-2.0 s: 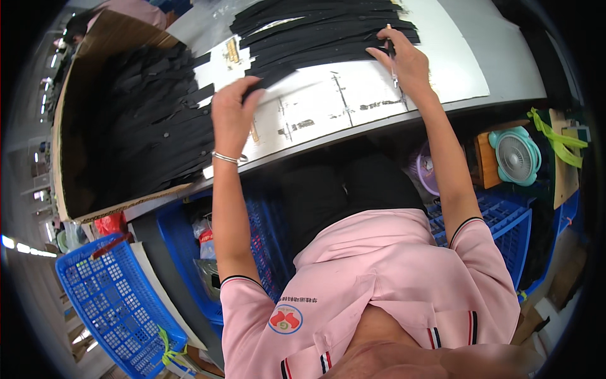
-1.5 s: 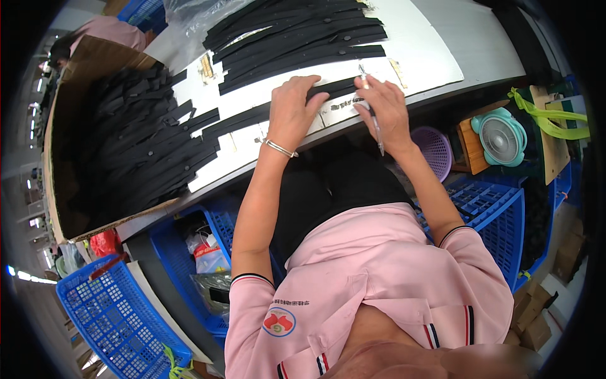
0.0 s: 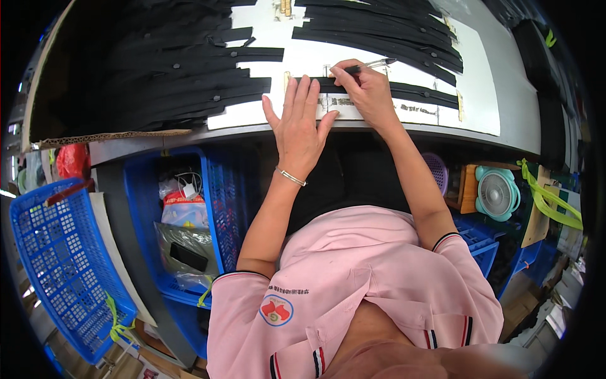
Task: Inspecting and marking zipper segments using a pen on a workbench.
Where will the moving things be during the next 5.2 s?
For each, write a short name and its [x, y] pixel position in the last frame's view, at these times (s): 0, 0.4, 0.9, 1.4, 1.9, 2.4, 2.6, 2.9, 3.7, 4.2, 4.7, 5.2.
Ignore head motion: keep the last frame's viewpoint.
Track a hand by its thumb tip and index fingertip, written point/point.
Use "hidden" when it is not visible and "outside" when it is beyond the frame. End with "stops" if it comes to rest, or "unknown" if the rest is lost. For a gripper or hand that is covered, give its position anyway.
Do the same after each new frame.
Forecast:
clear pen with black grip: [362, 66] [358, 68] [353, 70] [422, 74] [411, 72] [408, 76] [403, 74] [461, 85] [449, 84] [447, 82] [462, 85] [441, 95]
right hand: [334, 71]/[332, 71] [331, 73]/[331, 73] [332, 81]/[331, 83] [398, 72]/[396, 76] [389, 75]/[390, 74] [388, 81]/[388, 86] [388, 83]/[387, 85] [438, 80]/[430, 83] [434, 82]/[431, 86] [434, 86]/[430, 94] [445, 79]/[439, 82] [423, 92]/[433, 75]

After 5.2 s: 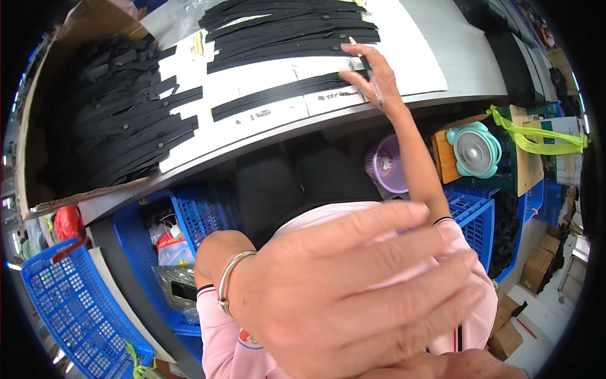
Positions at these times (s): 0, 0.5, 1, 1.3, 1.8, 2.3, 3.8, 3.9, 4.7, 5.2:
clear pen with black grip: [367, 70] [310, 49] [204, 140] [251, 140] [379, 113] [390, 102] [281, 75] [278, 76] [276, 81] [320, 64]
black zipper segment: [297, 88] [290, 34] [292, 45] stops
black zipper segment: hidden hidden [132, 149] [156, 143] [282, 99] [295, 84] [300, 88] stops
left hand: [438, 316]/[467, 286] [311, 311]/[328, 295] [257, 187]/[260, 171] [266, 190]/[269, 177] [304, 273]/[305, 269] [336, 256]/[351, 243] [266, 132]/[247, 106] stops
right hand: [347, 73]/[353, 53] [296, 36]/[288, 10] [195, 128]/[187, 126] [231, 114]/[225, 107] [370, 96]/[364, 87] [379, 89]/[379, 80] [254, 88]/[257, 91] [253, 88]/[257, 90] [256, 97]/[264, 101] [296, 76]/[297, 84]

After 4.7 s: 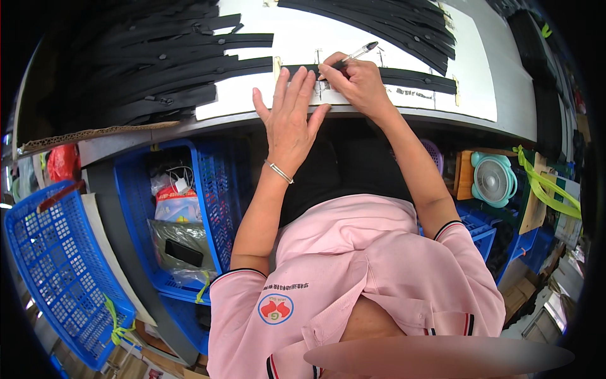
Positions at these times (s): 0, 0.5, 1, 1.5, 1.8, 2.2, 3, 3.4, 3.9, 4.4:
clear pen with black grip: [348, 60] [400, 59] [410, 62] [405, 62] [406, 64] [406, 64] [456, 76] [448, 74] [447, 76] [460, 83]
left hand: [325, 107]/[312, 76] [322, 108]/[308, 77] [320, 108]/[309, 76] [374, 84]/[375, 75] [370, 82]/[371, 77] [369, 81]/[369, 77] [417, 87]/[418, 79] [420, 84]/[420, 80] [420, 84]/[420, 80] [418, 93]/[422, 79]
right hand: [324, 70]/[328, 76] [372, 62]/[369, 69] [387, 60]/[386, 65] [384, 60]/[384, 64] [385, 66]/[384, 71] [389, 70]/[386, 75] [438, 69]/[432, 75] [432, 69]/[427, 73] [434, 75]/[429, 79] [441, 78]/[435, 82]

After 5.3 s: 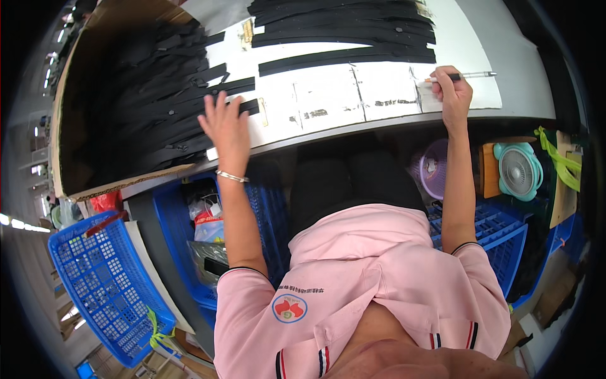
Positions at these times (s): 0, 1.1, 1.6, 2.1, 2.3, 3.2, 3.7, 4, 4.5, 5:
clear pen with black grip: [460, 77] [399, 127] [452, 118] [420, 93] [347, 73] [322, 80] [389, 66] [386, 67] [383, 71] [378, 70]
black zipper segment: [183, 131] [315, 99] [342, 91] [331, 97] [332, 98] [331, 97] [338, 94] [345, 92] [348, 92] [351, 90]
left hand: [243, 113]/[242, 99] [351, 100]/[349, 85] [317, 123]/[296, 98] [314, 128]/[288, 104] [316, 128]/[290, 103] [317, 127]/[290, 103] [315, 128]/[289, 104] [314, 129]/[289, 104] [354, 95]/[352, 89] [353, 96]/[351, 91]
right hand: [438, 70]/[432, 74] [389, 106]/[392, 86] [441, 98]/[443, 83] [379, 80]/[374, 72] [314, 80]/[312, 81] [302, 96]/[305, 98] [359, 72]/[356, 75] [363, 72]/[364, 75] [360, 73]/[363, 75] [359, 80]/[361, 86]

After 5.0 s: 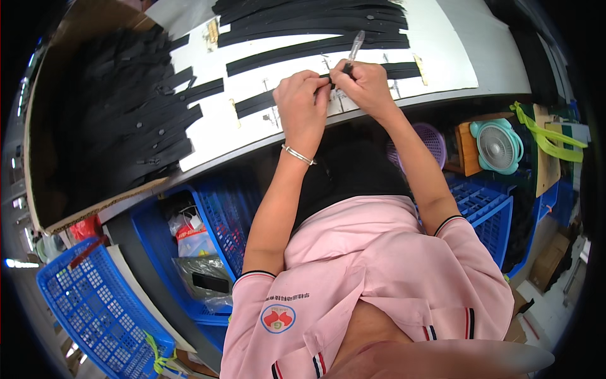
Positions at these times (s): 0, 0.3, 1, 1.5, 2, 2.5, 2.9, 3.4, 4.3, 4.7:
clear pen with black grip: [351, 60] [417, 53] [410, 56] [411, 59] [429, 62] [434, 61] [428, 57] [423, 65] [392, 105] [422, 104]
black zipper segment: [326, 81] [328, 81] [328, 82] [329, 84] [329, 84] [322, 47] stops
black zipper segment: [152, 111] [152, 111] [152, 111] [152, 111] [152, 111] [152, 111] [139, 118] [225, 105] [318, 89] [321, 89]
left hand: [327, 88]/[325, 83] [324, 89]/[322, 85] [378, 75]/[377, 71] [379, 77]/[377, 72] [376, 87]/[375, 70] [339, 59]/[336, 40] [208, 98]/[204, 90] [308, 76]/[306, 72] [316, 121]/[301, 89] [301, 129]/[280, 101]
right hand: [333, 71]/[335, 77] [385, 55]/[380, 60] [390, 56]/[389, 63] [392, 61]/[390, 67] [404, 61]/[401, 68] [410, 58]/[406, 62] [406, 55]/[402, 60] [400, 55]/[395, 48] [381, 98]/[385, 85] [409, 89]/[412, 78]

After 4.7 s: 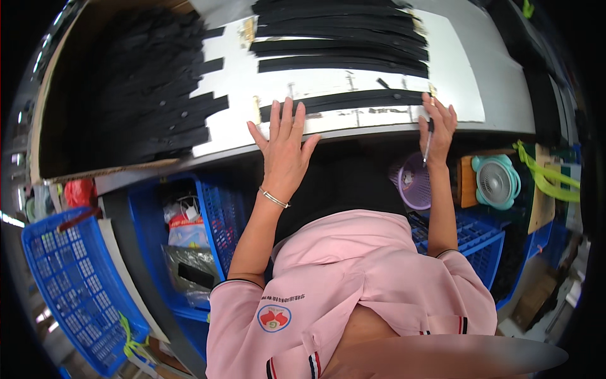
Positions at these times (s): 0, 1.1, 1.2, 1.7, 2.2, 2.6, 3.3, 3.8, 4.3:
clear pen with black grip: [430, 131] [328, 85] [328, 85] [324, 88] [357, 84] [387, 80] [383, 82] [377, 82] [434, 80]
left hand: [315, 137]/[301, 107] [313, 135]/[289, 104] [313, 134]/[288, 103] unknown
right hand: [420, 116]/[425, 105] [300, 93]/[300, 93] [300, 93]/[301, 93] [301, 101]/[303, 103] [330, 91]/[326, 95] [364, 81]/[359, 85] [358, 85]/[357, 89] [359, 92]/[356, 97] [414, 79]/[409, 84]

